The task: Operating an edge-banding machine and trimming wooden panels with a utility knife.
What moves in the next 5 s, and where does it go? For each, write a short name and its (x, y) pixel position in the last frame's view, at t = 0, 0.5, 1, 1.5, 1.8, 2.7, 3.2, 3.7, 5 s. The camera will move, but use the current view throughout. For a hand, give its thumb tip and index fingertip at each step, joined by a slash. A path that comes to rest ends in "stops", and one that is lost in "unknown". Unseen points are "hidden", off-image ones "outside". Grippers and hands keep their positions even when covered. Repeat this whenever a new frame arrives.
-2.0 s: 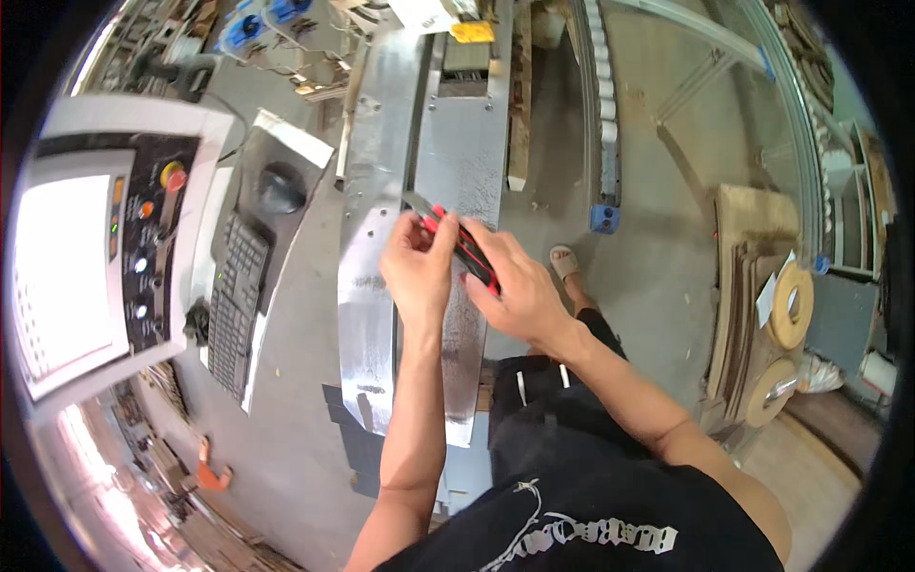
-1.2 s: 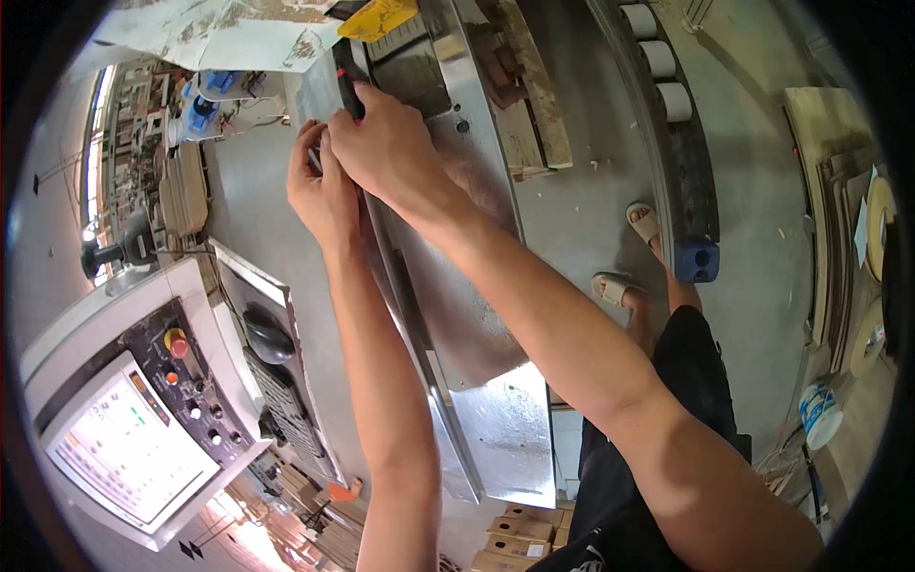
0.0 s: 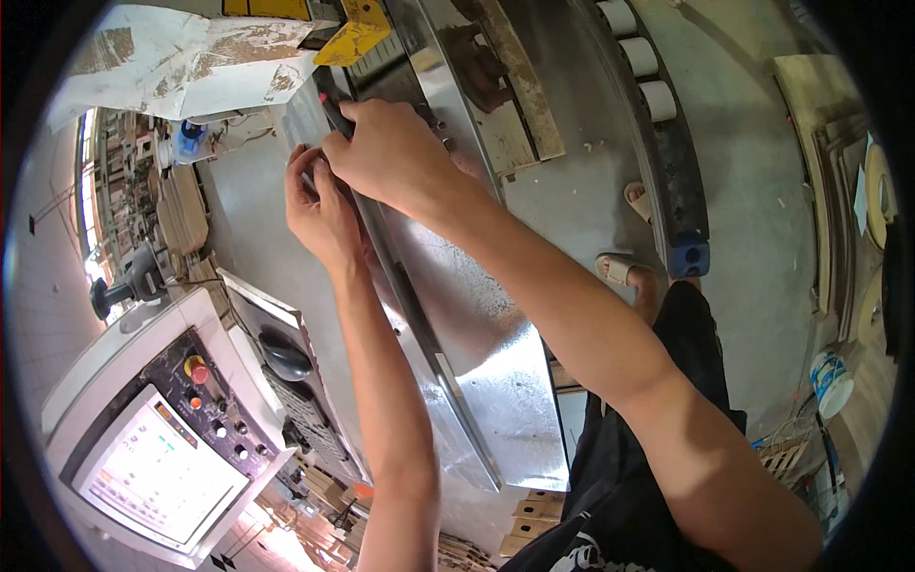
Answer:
red and black utility knife: (337, 116) (333, 106) (322, 78) (404, 211) (392, 254) (395, 260) (434, 248) (646, 155) (682, 179)
left hand: (323, 160)/(321, 151) (322, 159)/(321, 149) (321, 157)/(319, 146) (325, 186)/(330, 170) (366, 255)/(353, 229) (384, 295)/(373, 266) (382, 280)/(371, 266) (352, 205)/(326, 195) (325, 205)/(317, 200)
right hand: (339, 127)/(357, 122) (344, 130)/(357, 128) (340, 122)/(350, 115) (431, 258)/(416, 183) (426, 315)/(391, 225) (439, 300)/(429, 216) (437, 285)/(438, 208) (657, 242)/(665, 147) (721, 215)/(680, 168)

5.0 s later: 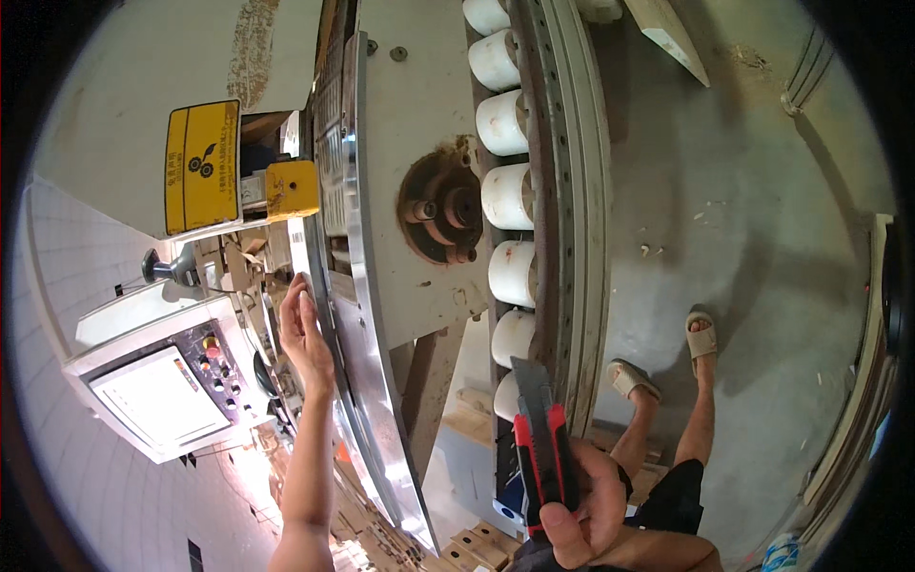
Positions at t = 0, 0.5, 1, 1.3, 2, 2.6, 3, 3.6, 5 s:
red and black utility knife: (545, 453) (683, 380) (708, 343) (709, 333) (645, 539) outside hidden hidden hidden
long dark grey wooden panel: hidden hidden hidden hidden hidden (549, 554) (549, 554) (549, 554) outside
left hand: (304, 300)/(305, 285) (300, 301)/(301, 288) (299, 305)/(299, 294) (300, 300)/(301, 290) (338, 434)/(320, 401) outside outside outside/(593, 562) outside
right hand: (543, 511)/(564, 435) (682, 399)/(690, 350) (720, 338)/(713, 329) (713, 342)/(714, 322) outside/(666, 500) outside outside outside outside

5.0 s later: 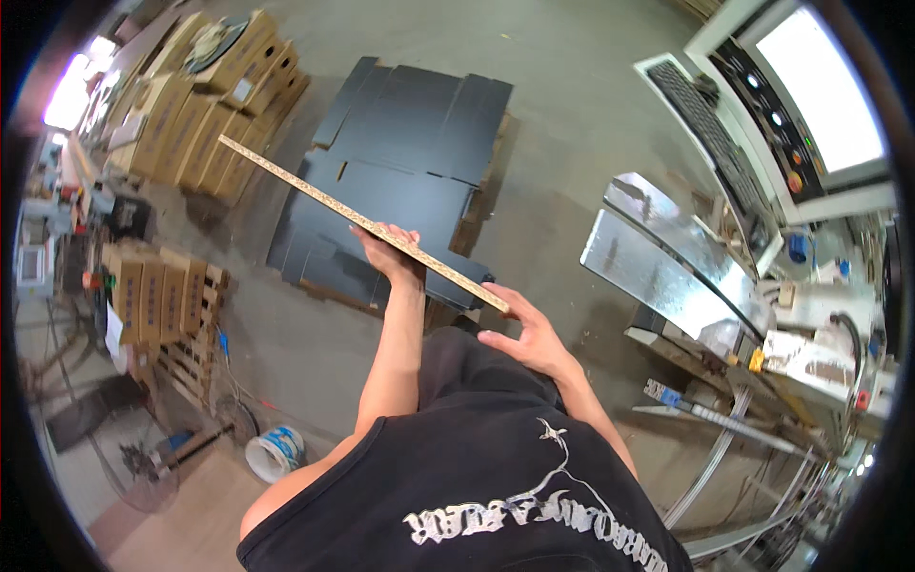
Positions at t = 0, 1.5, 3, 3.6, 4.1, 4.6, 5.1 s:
long dark grey wooden panel: (366, 226) (655, 274) (732, 327) (738, 326) hidden hidden hidden
long dark grey wooden panel: hidden hidden hidden hidden (448, 289) (384, 257) (375, 263)
left hand: (347, 236)/(379, 235) (543, 227)/(538, 223) (694, 299)/(689, 303) (733, 341)/(728, 340) (602, 332)/(590, 339) (398, 273)/(402, 293) (371, 291)/(382, 297)
right hand: (488, 332)/(492, 289) (638, 298)/(656, 296) (734, 362)/(733, 355) (753, 376)/(753, 369) (712, 372)/(708, 364) (629, 317)/(622, 312) (577, 311)/(572, 305)

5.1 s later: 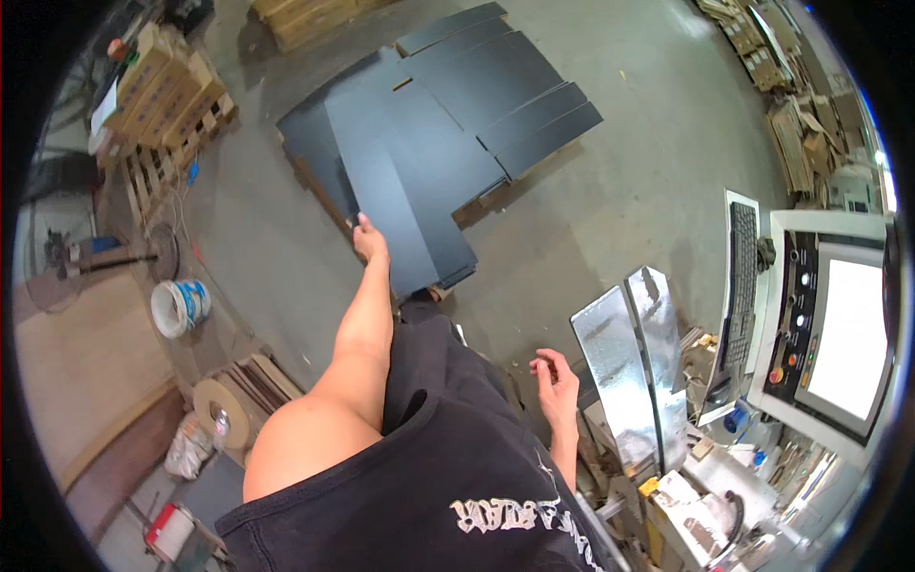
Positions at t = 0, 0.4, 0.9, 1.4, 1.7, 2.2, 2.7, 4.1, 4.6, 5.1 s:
long dark grey wooden panel: (383, 193) (434, 178) (598, 331) (623, 378) (635, 396) (636, 393) (641, 400) (650, 444) (654, 450) (660, 461)
left hand: (360, 215)/(366, 226) (404, 186)/(426, 195) (507, 136)/(505, 136) (562, 270)/(553, 264) (567, 265)/(563, 245) (573, 254)/(565, 241) (585, 264)/(575, 263) (612, 368)/(601, 365) (610, 372)/(604, 366) (618, 390)/(613, 386)
right hand: (543, 362)/(541, 353) (481, 333)/(496, 301) (587, 415)/(580, 414) (593, 424)/(600, 422) (604, 403)/(615, 402) (606, 404)/(614, 406) (608, 401)/(619, 403) (619, 428)/(627, 426) (620, 435)/(626, 428) (626, 445)/(630, 439)

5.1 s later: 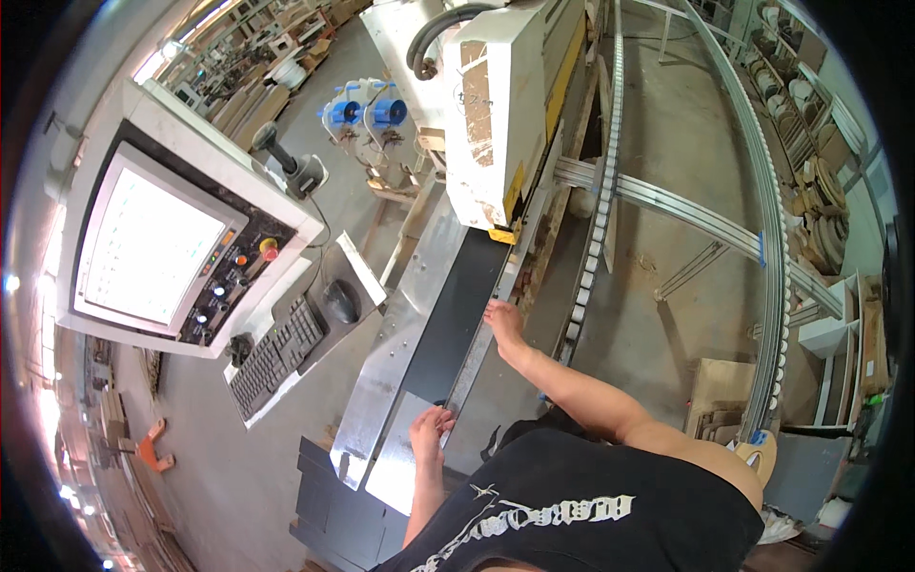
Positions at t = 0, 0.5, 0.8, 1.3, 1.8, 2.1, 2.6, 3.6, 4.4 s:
long dark grey wooden panel: (459, 307) (478, 266) (486, 252) hidden hidden hidden hidden hidden hidden
long dark grey wooden panel: hidden hidden hidden (436, 568) (436, 568) (436, 562) (432, 567) outside (392, 519)
left hand: (436, 409)/(440, 406) (471, 332)/(476, 331) (492, 289)/(498, 289) (485, 443)/(496, 444) (470, 557)/(482, 553) (453, 551)/(468, 544) (449, 556)/(457, 544) outside (332, 568)/(332, 555)
right hand: (492, 305)/(484, 301) (539, 235)/(526, 238) (552, 197)/(541, 201) (522, 308)/(515, 310) (445, 466)/(441, 468) (453, 463)/(426, 454) (461, 469)/(429, 457) (428, 523)/(410, 508) (475, 440)/(476, 423)

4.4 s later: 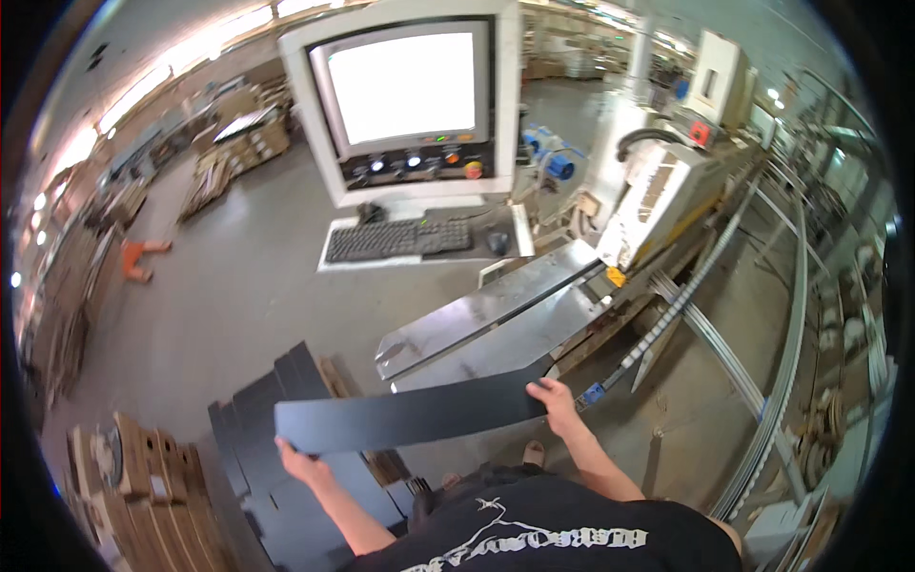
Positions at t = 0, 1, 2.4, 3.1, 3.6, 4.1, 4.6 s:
long dark grey wooden panel: (412, 415) (478, 367) (502, 341) (548, 311) (552, 309) (578, 291) (587, 280)
left hand: (279, 437)/(289, 427) (397, 433)/(387, 429) (407, 399)/(407, 405) (481, 357)/(478, 364) (490, 343)/(490, 352) (549, 304)/(553, 317) (565, 326)/(569, 331)
right hand: (530, 388)/(532, 381) (506, 384)/(510, 367) (518, 362)/(522, 343) (590, 316)/(586, 314) (603, 310)/(593, 311) (643, 286)/(627, 287) (640, 296)/(636, 294)

